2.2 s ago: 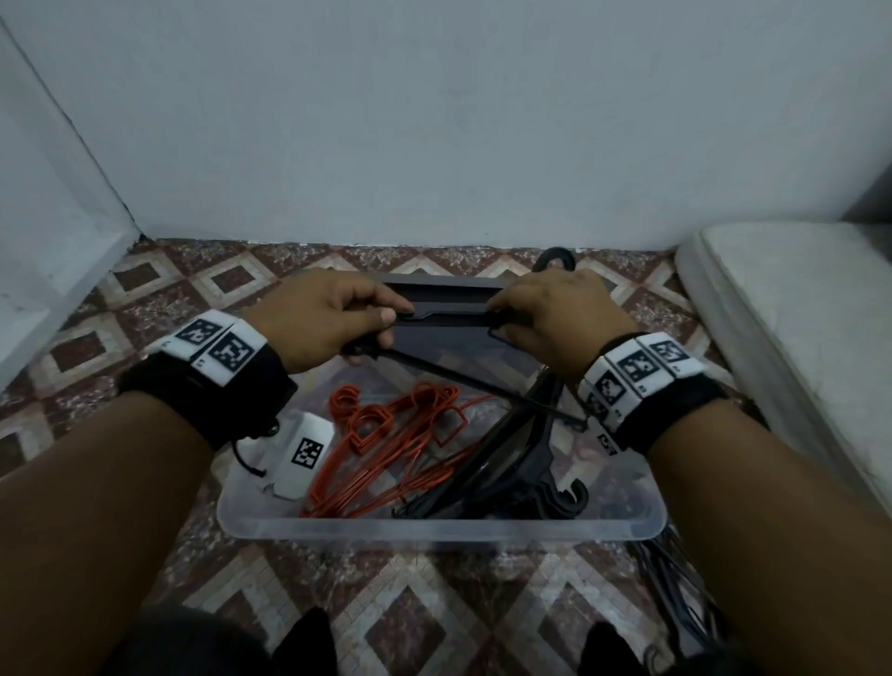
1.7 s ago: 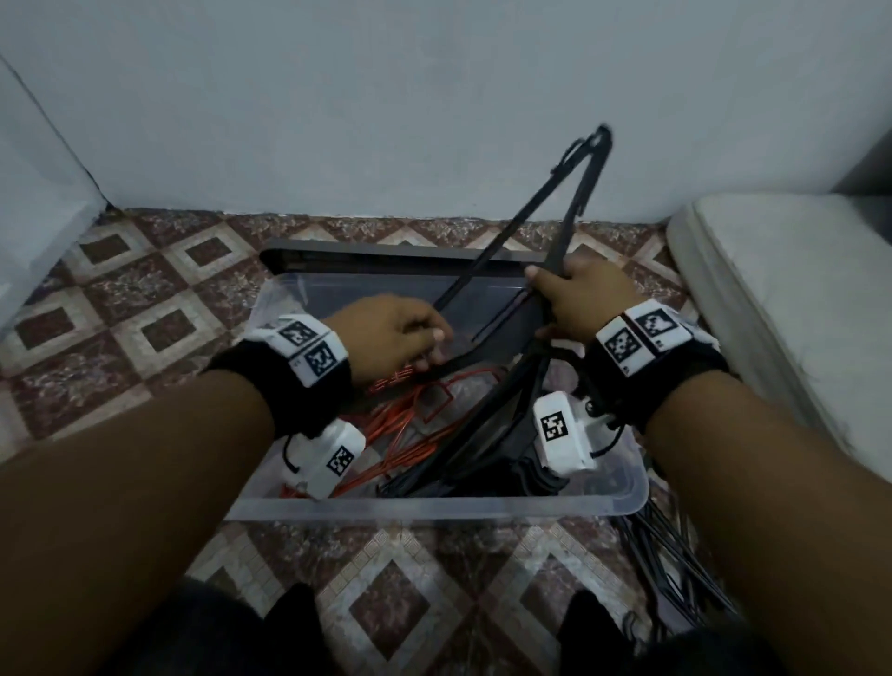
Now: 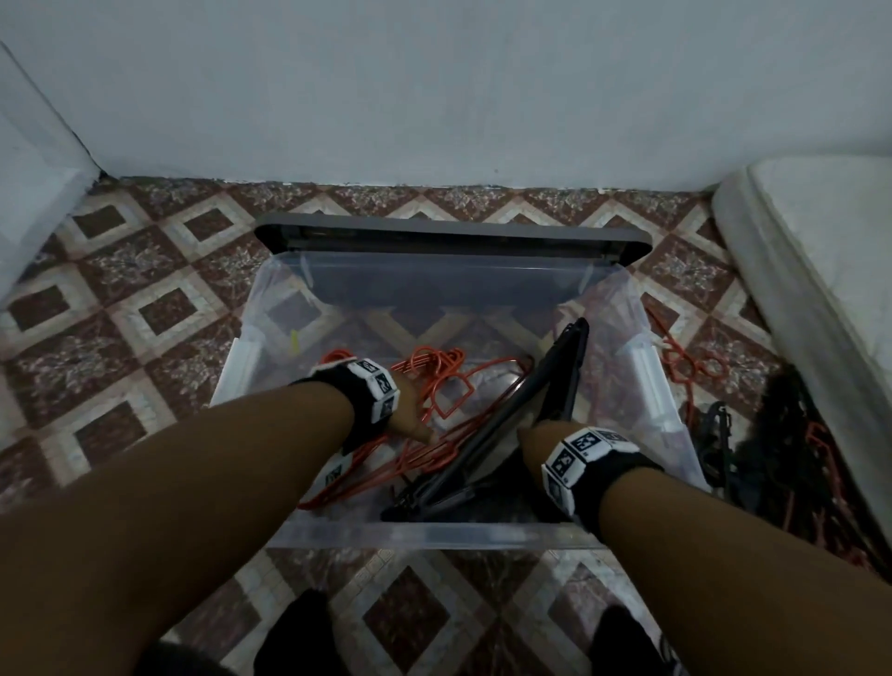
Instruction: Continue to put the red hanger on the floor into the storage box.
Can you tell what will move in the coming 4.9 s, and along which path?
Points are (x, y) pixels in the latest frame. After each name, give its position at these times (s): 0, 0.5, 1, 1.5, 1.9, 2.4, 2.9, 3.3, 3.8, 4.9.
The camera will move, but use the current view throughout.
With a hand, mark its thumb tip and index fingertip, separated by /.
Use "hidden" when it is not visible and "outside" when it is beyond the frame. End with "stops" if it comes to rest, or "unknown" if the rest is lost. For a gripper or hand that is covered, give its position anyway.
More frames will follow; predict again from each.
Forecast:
red plastic hanger: (446, 411) (449, 405) (443, 287) (439, 190) (399, 132) (428, 161) (470, 259) (465, 255) (534, 290) (565, 337)
red plastic hanger: hidden hidden (458, 332) (468, 354) (433, 342) (481, 410) (451, 405) (452, 413) (481, 377) (564, 347)

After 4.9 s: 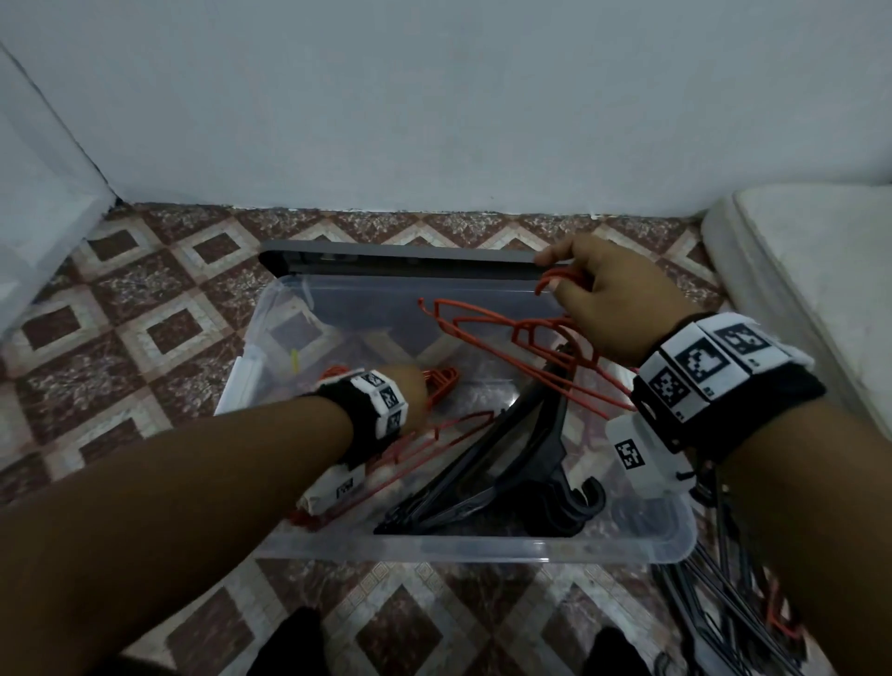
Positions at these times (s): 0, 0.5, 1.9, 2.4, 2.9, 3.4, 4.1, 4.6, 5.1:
red plastic hanger: (541, 355) (505, 361) hidden hidden hidden hidden hidden hidden hidden
red plastic hanger: (544, 365) (510, 370) hidden hidden hidden hidden hidden hidden hidden
bunch of red hangers: (541, 360) (487, 369) (503, 228) (545, 192) (522, 200) (505, 352) (378, 400) (375, 423) (375, 423)
left hand: (421, 411)/(407, 408) (489, 282)/(486, 277) (411, 266)/(422, 293) (480, 281)/(478, 305) (486, 311)/(494, 316) (429, 309)/(408, 284) (317, 436)/(331, 405) (326, 449)/(336, 424) (327, 455)/(335, 436)
right hand: (553, 276)/(534, 264) (500, 318)/(482, 294) (468, 284)/(477, 198) (468, 221)/(486, 174) (468, 230)/(476, 184) (506, 388)/(482, 354) (484, 377)/(461, 319) (494, 390)/(485, 338) (511, 388)/(501, 337)

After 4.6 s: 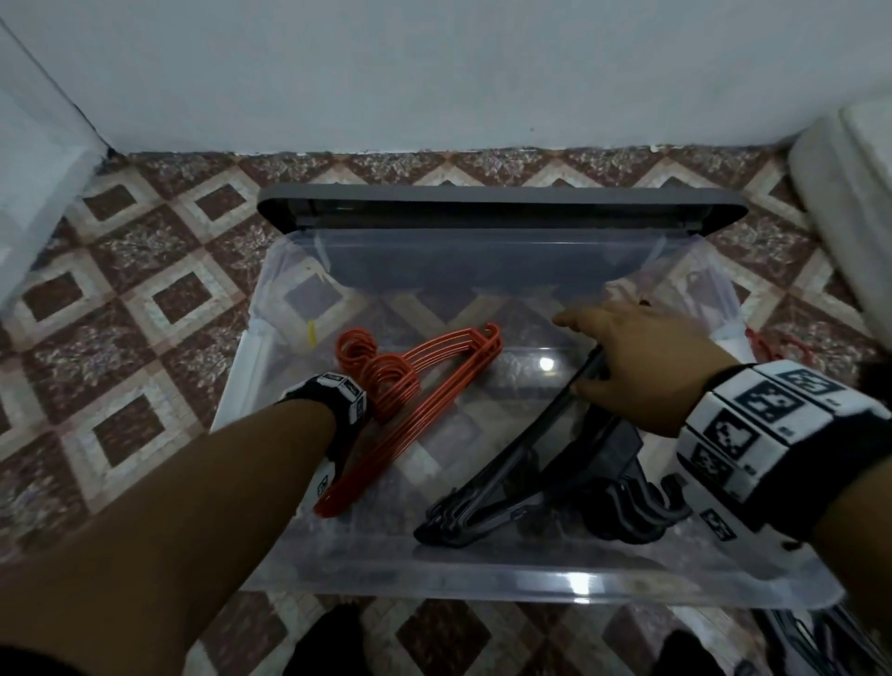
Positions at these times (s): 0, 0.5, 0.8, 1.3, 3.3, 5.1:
bunch of red hangers: (407, 400) (407, 400) (403, 400) (419, 372) stops
bunch of red and black hangers: hidden hidden hidden hidden (778, 464) (817, 500)
left hand: (354, 436)/(364, 405) (355, 443)/(363, 418) (363, 431)/(360, 410) (475, 429)/(449, 397) (712, 423)/(692, 396) (808, 499)/(771, 494)
right hand: (567, 377)/(551, 307) (591, 375)/(574, 306) (610, 369)/(592, 300) (648, 366)/(636, 301) outside (851, 555)/outside

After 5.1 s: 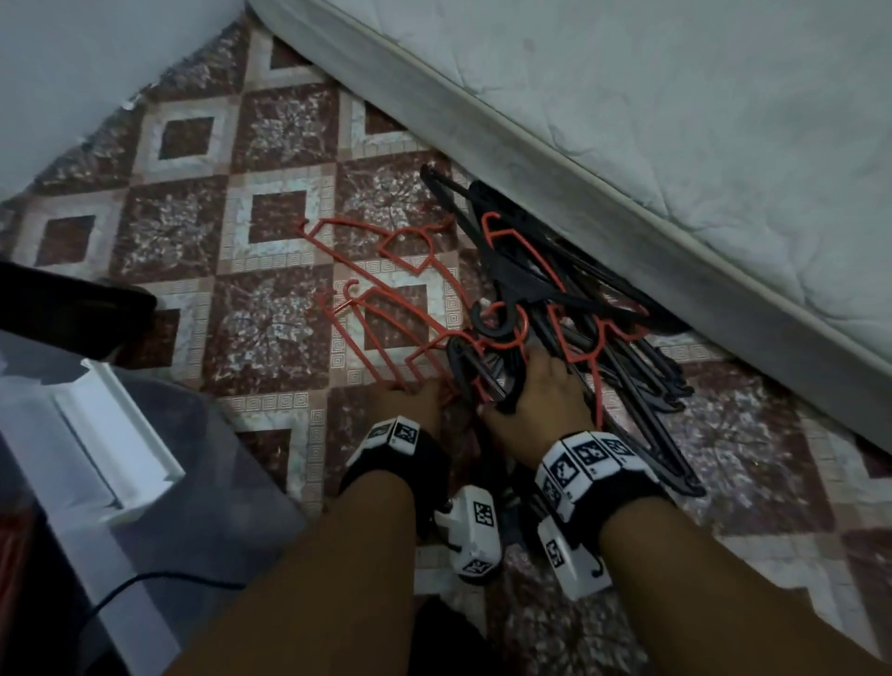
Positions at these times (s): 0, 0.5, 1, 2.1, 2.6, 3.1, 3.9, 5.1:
bunch of red and black hangers: (467, 348) (497, 354) (500, 349) (517, 258) outside hidden outside outside
red plastic hanger: hidden hidden hidden (737, 167) hidden hidden outside hidden
left hand: (435, 373)/(422, 386) (472, 386)/(478, 397) (499, 376)/(506, 395) (463, 257)/(507, 247) unknown
right hand: (479, 404)/(534, 347) (530, 388)/(589, 348) (492, 432)/(547, 346) (476, 464)/(627, 198) unknown

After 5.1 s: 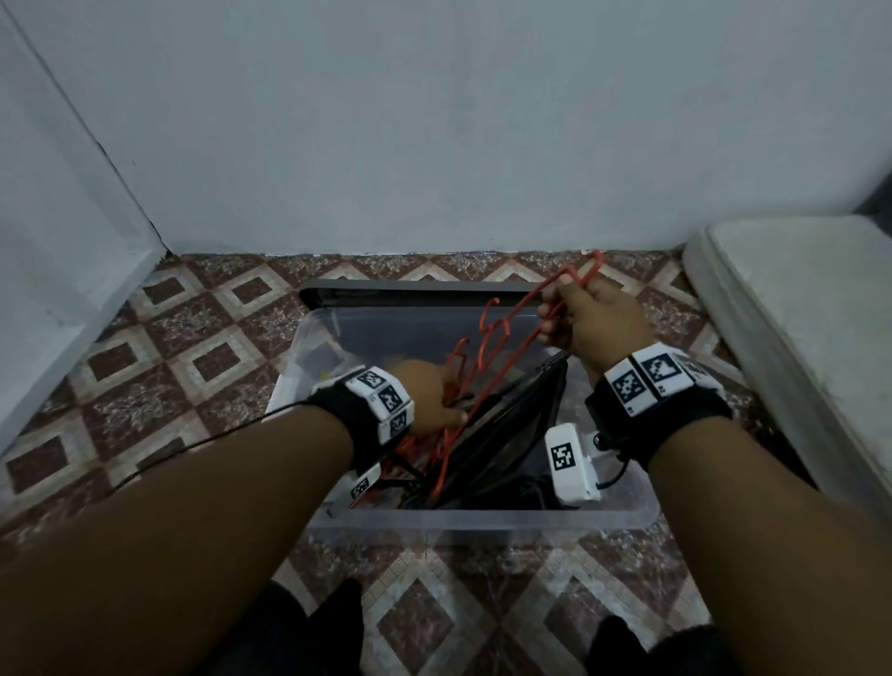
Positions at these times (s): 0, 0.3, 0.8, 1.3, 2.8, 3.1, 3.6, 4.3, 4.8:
bunch of red and black hangers: (453, 425) (450, 432) (451, 446) (452, 446) (472, 418) (471, 413) (471, 419) (447, 447) (447, 447)
red plastic hanger: (505, 346) (506, 347) (519, 339) (532, 324) (565, 289) (572, 284) (599, 290) (508, 354) (579, 363)
left hand: (466, 415)/(453, 381) (442, 438)/(425, 418) (455, 412)/(439, 416) (445, 432)/(434, 427) (469, 380)/(448, 387) (467, 355)/(451, 366) (471, 344)/(455, 360) (470, 326)/(478, 329) (409, 369)/(398, 360)
right hand: (560, 278)/(545, 299) (581, 280)/(560, 296) (616, 268)/(589, 287) (622, 248)/(592, 266) (699, 226)/(651, 236) (714, 228)/(663, 236) (788, 221)/(720, 248) (527, 288)/(536, 263) (570, 303)/(560, 284)

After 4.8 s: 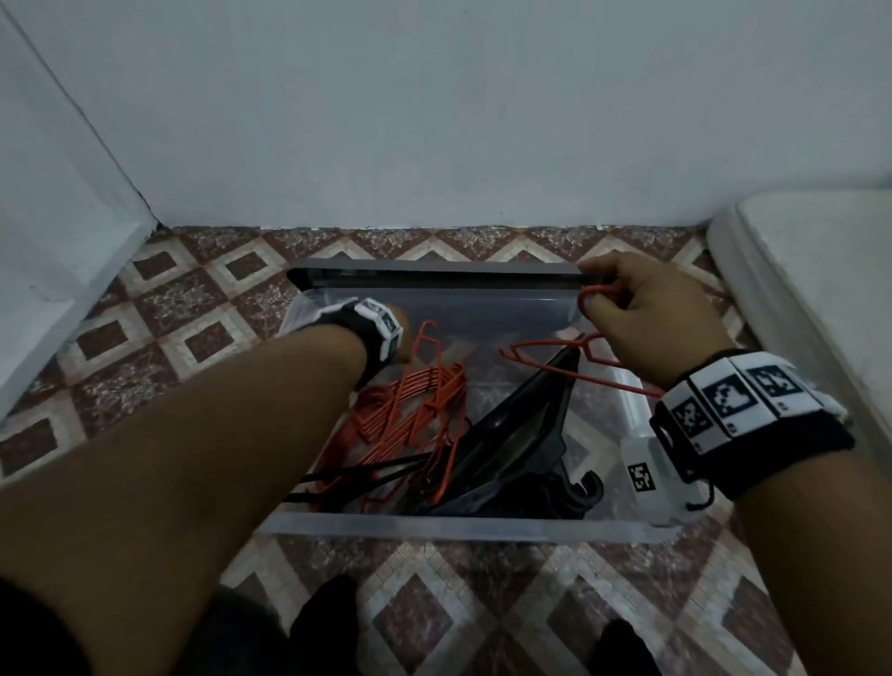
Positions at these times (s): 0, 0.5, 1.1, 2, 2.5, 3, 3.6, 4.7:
red plastic hanger: (599, 362) (593, 366) (600, 376) (599, 386) (598, 386) (596, 369) (535, 349) (645, 401)
red plastic hanger: (411, 390) (441, 397) (447, 391) (442, 345) (380, 400) (346, 279) (461, 318) (536, 366)
left hand: (406, 359)/(395, 349) (469, 375)/(452, 378) (440, 343)/(419, 324) (514, 313)/(476, 328) (505, 398)/(471, 389) (514, 254)/(476, 265) (342, 120)/(403, 167) (551, 535)/(596, 504)
right hand: (592, 292)/(579, 269) (596, 282)/(584, 283) (617, 288)/(600, 288) (616, 295)/(596, 294) (613, 294)/(595, 294) (628, 292)/(603, 292) (614, 268)/(583, 251) (657, 253)/(637, 279)

